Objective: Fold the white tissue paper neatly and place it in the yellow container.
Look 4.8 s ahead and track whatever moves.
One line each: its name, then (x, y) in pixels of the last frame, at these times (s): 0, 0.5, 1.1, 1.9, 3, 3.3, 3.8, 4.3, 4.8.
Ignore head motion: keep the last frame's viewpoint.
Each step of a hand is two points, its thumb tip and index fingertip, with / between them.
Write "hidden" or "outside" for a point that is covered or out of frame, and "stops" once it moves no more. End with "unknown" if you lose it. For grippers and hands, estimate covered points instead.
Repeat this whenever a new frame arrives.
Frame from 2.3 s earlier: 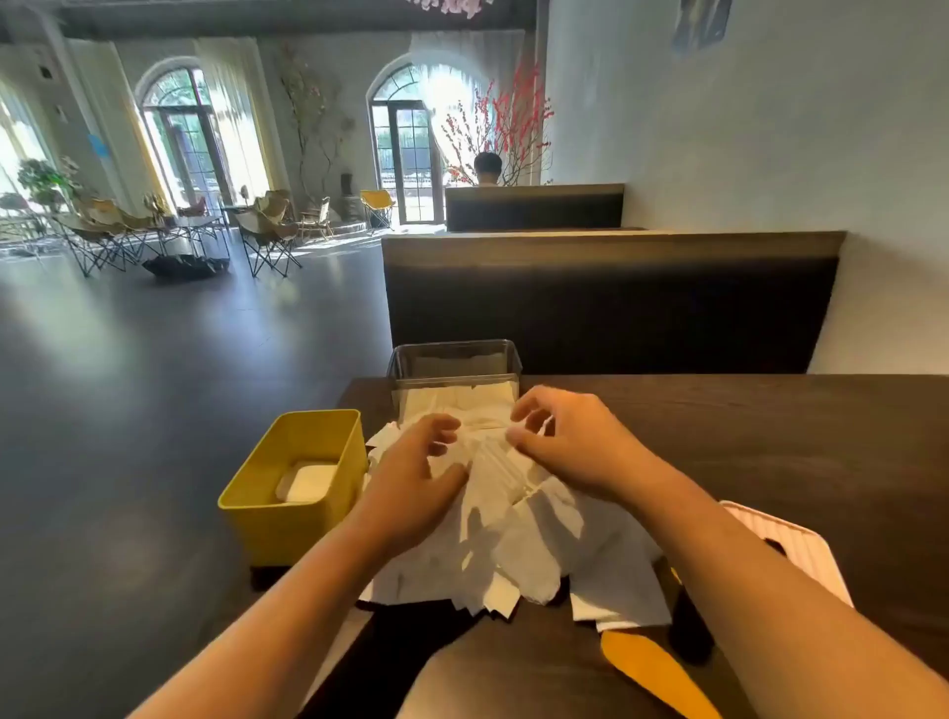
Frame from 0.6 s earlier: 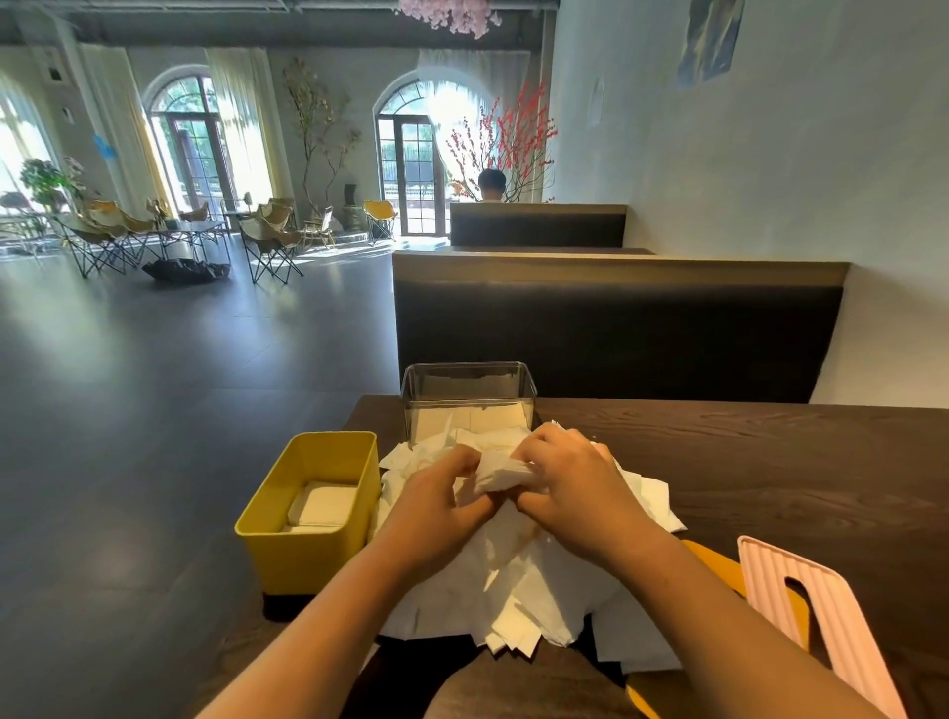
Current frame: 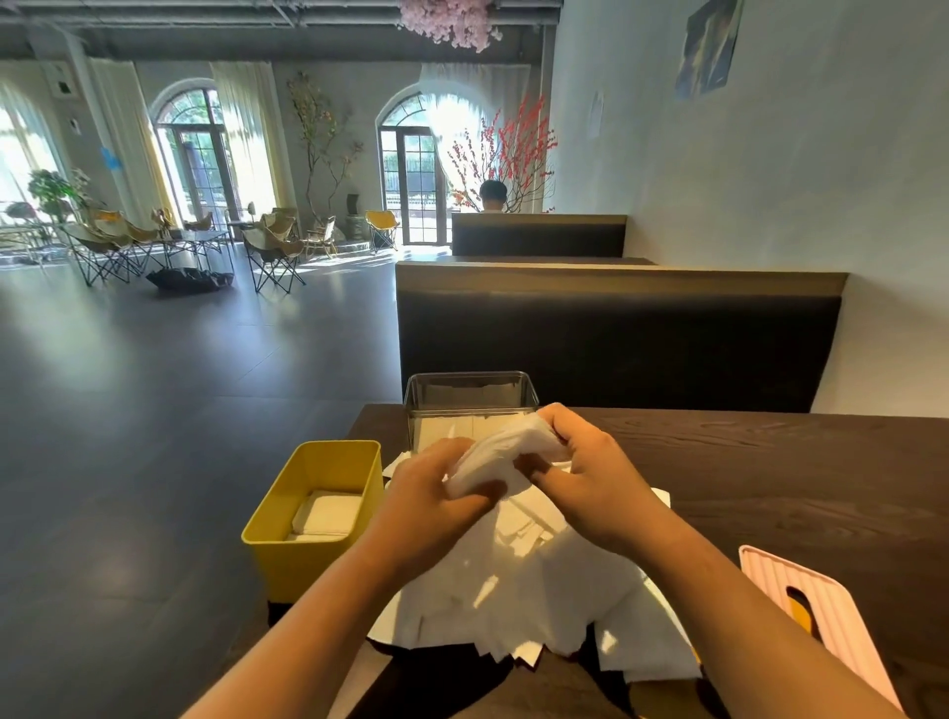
stack of folded white tissues: (501, 452) (441, 591) (439, 671) (449, 659) (445, 584) (434, 584) (439, 586) (434, 587) (431, 586)
single folded white tissue: hidden hidden hidden hidden (554, 586) (554, 586) (554, 586) (524, 583) (484, 538)
left hand: (506, 486)/(491, 442) (425, 623)/(408, 562) (425, 695)/(416, 610) (450, 678)/(444, 606) (468, 585)/(504, 584) (448, 565)/(489, 572) (454, 567)/(492, 575) (453, 563)/(492, 577) (449, 555)/(485, 565)
right hand: (513, 461)/(515, 430) (471, 582)/(473, 546) (477, 681)/(446, 623) (459, 678)/(458, 588) (569, 558)/(577, 523) (557, 580)/(590, 524) (531, 584)/(543, 527) (524, 543)/(521, 540) (522, 474)/(514, 468)

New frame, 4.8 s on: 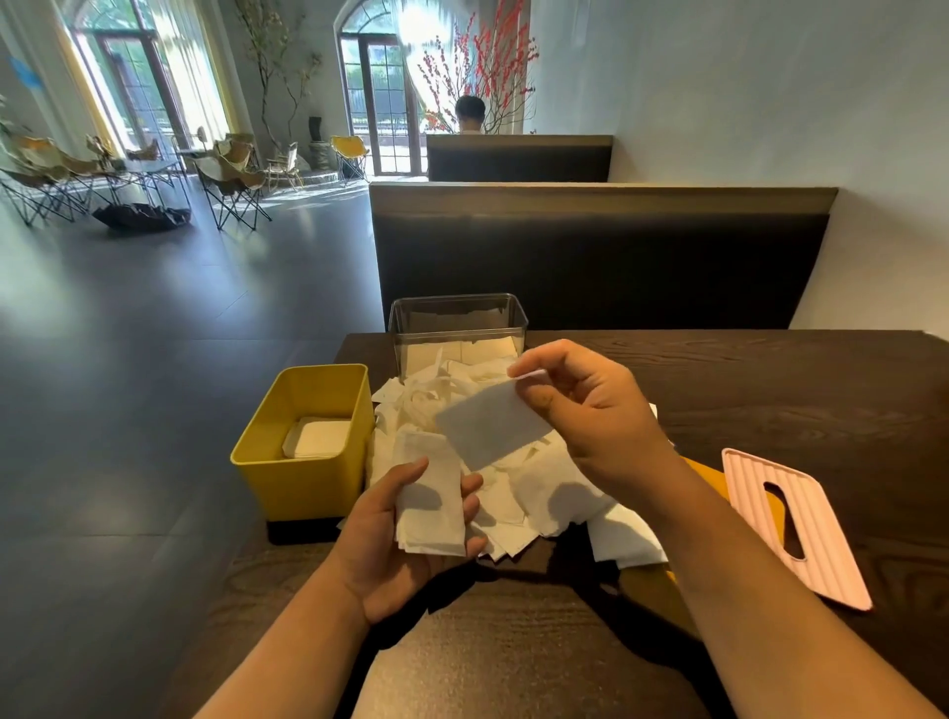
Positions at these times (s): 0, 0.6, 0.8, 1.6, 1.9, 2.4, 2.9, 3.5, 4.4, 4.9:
stack of folded white tissues: (430, 494) (439, 506) (442, 505) (443, 503) (441, 501) (438, 501) (456, 550) (491, 549) stops
single folded white tissue: (492, 422) (437, 496) hidden hidden hidden hidden hidden hidden hidden hidden
small bunch of white tissues: (560, 486) (560, 486) (560, 486) (557, 481) (548, 478) (523, 512) (460, 533) hidden hidden hidden
left hand: (446, 464)/(482, 475) (459, 491)/(496, 495) (457, 487)/(497, 499) (449, 486)/(495, 499) (445, 482)/(492, 496) (453, 484)/(489, 489) (476, 519)/(508, 521) (465, 553)/(464, 493) (477, 595)/(468, 479) (464, 574)/(471, 475)
right hand: (519, 381)/(511, 373) (477, 432)/(470, 407) (561, 464)/(588, 426) (556, 471)/(579, 428) (560, 470)/(554, 439) (543, 497)/(515, 419) (461, 509)/(453, 416) (513, 563)/(518, 490) (513, 590)/(509, 494) (497, 571)/(496, 504)

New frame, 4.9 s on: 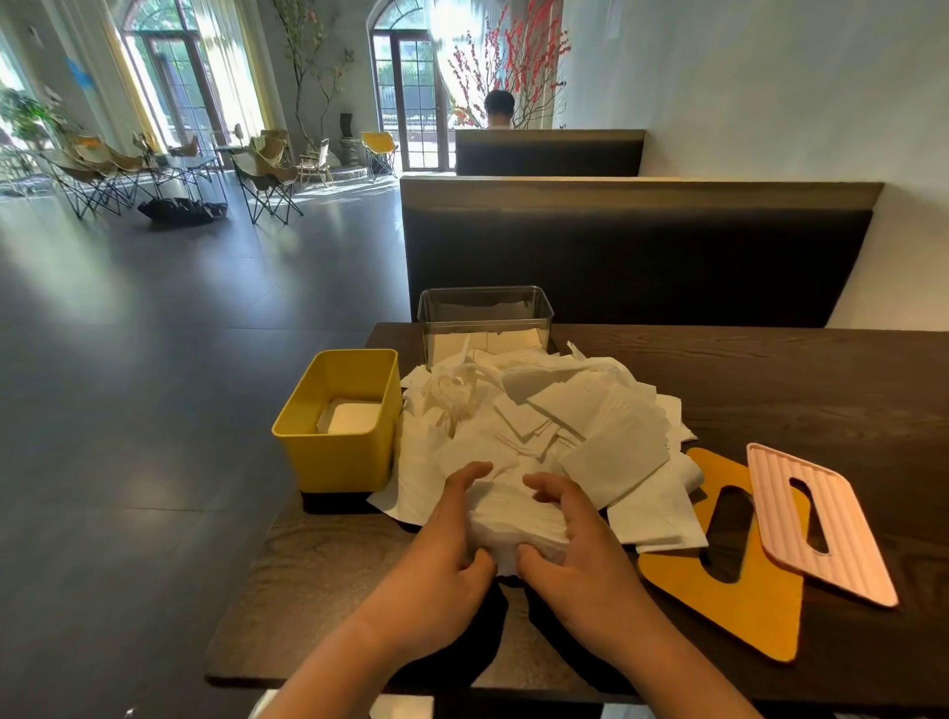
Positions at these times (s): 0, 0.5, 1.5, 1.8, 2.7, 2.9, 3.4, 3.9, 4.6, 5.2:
stack of folded white tissues: (516, 526) (500, 503) (488, 530) (483, 535) (361, 403) (336, 381) (341, 408) (360, 432) (362, 424) (348, 421)
left hand: (488, 546)/(497, 452) (499, 515)/(463, 418) (470, 562)/(465, 466) (458, 556)/(461, 474) (346, 405)/(349, 371) (328, 378)/(334, 357) (342, 394)/(347, 389) (339, 430)/(346, 431) (348, 403)/(359, 406) (382, 424)/(394, 404)
right hand: (520, 546)/(521, 482) (497, 520)/(495, 471) (498, 565)/(501, 466) (508, 557)/(488, 483) (381, 388)/(381, 361) (349, 366)/(349, 354) (354, 384)/(356, 388) (369, 429)/(375, 428) (369, 372)/(361, 368) (411, 489)/(411, 439)

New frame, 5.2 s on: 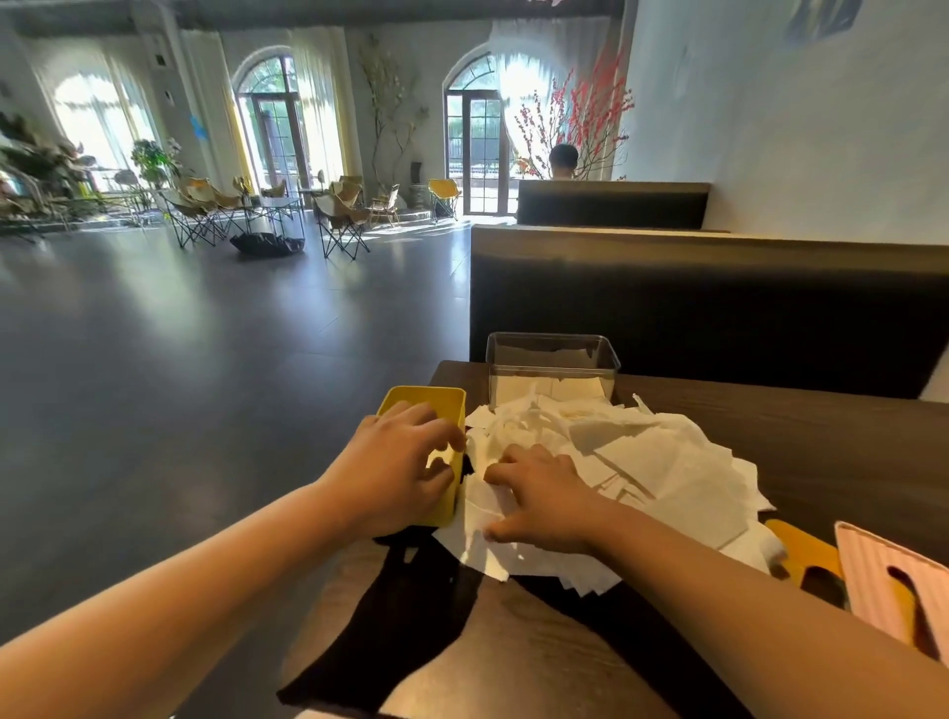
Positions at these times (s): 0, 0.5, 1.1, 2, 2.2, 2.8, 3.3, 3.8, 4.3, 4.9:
handful of white tissues: (477, 526) (477, 526) (497, 543) (519, 479) (527, 478) (539, 477) (544, 479) (569, 490) (549, 502) (548, 497)
left hand: (458, 458)/(469, 440) (459, 535)/(464, 523) (487, 564)/(454, 521) (516, 508)/(517, 496) (527, 476)/(519, 460) (531, 441)/(541, 431) (506, 445)/(521, 441) (550, 467)/(548, 447) (537, 454)/(559, 454) (542, 470)/(550, 449)
right hand: (477, 525)/(477, 476) (495, 516)/(498, 495) (505, 562)/(498, 519) (530, 492)/(538, 458) (547, 471)/(561, 440) (580, 471)/(564, 459) (603, 456)/(600, 486) (631, 446)/(608, 447) (572, 464)/(565, 457) (586, 474)/(581, 448)

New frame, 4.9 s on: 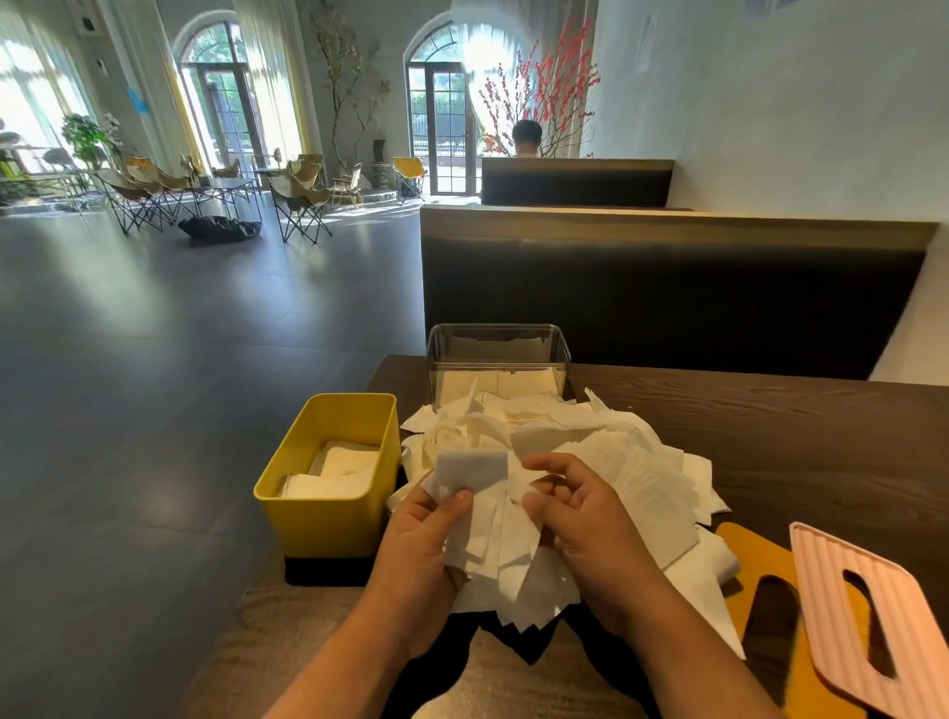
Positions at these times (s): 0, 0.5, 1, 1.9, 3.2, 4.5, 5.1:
handful of white tissues: (486, 516) (509, 525) (503, 546) (509, 566) (407, 543) (468, 600) (452, 614)
left hand: (471, 493)/(483, 467) (476, 497)/(490, 481) (481, 490)/(502, 480) (479, 504)/(529, 518) (399, 521)/(432, 490) (441, 530)/(456, 499) (439, 524)/(471, 519)
right hand: (522, 494)/(517, 465) (580, 471)/(568, 428) (507, 491)/(511, 472) (505, 500)/(502, 502) (472, 523)/(447, 510) (473, 545)/(419, 489) (447, 575)/(382, 517)

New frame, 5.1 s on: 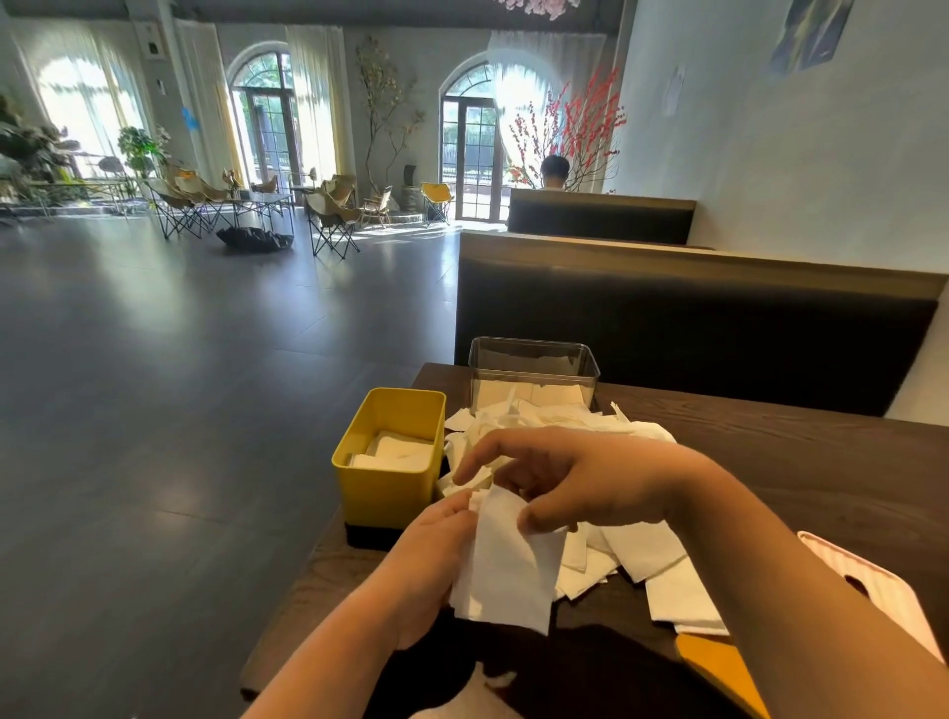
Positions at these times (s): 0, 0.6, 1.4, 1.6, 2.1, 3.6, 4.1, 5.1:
handful of white tissues: (509, 560) (481, 555) (448, 549) (423, 538) (391, 541) (400, 552) (405, 553) (422, 536)
loose folded white tissues: hidden hidden hidden (477, 502) (463, 487) (464, 593) (462, 605) (477, 465)
left hand: (494, 492)/(521, 492) (475, 508)/(493, 496) (455, 525)/(471, 522) (415, 521)/(422, 509) (375, 516)/(387, 511) (399, 525)/(406, 518) (399, 534)/(409, 513) (400, 496)/(431, 488)
right hand: (510, 524)/(460, 473) (489, 499)/(472, 442) (456, 501)/(444, 495) (494, 468)/(481, 463) (450, 484)/(440, 451) (464, 485)/(458, 506) (477, 581)/(459, 529) (479, 459)/(479, 427)

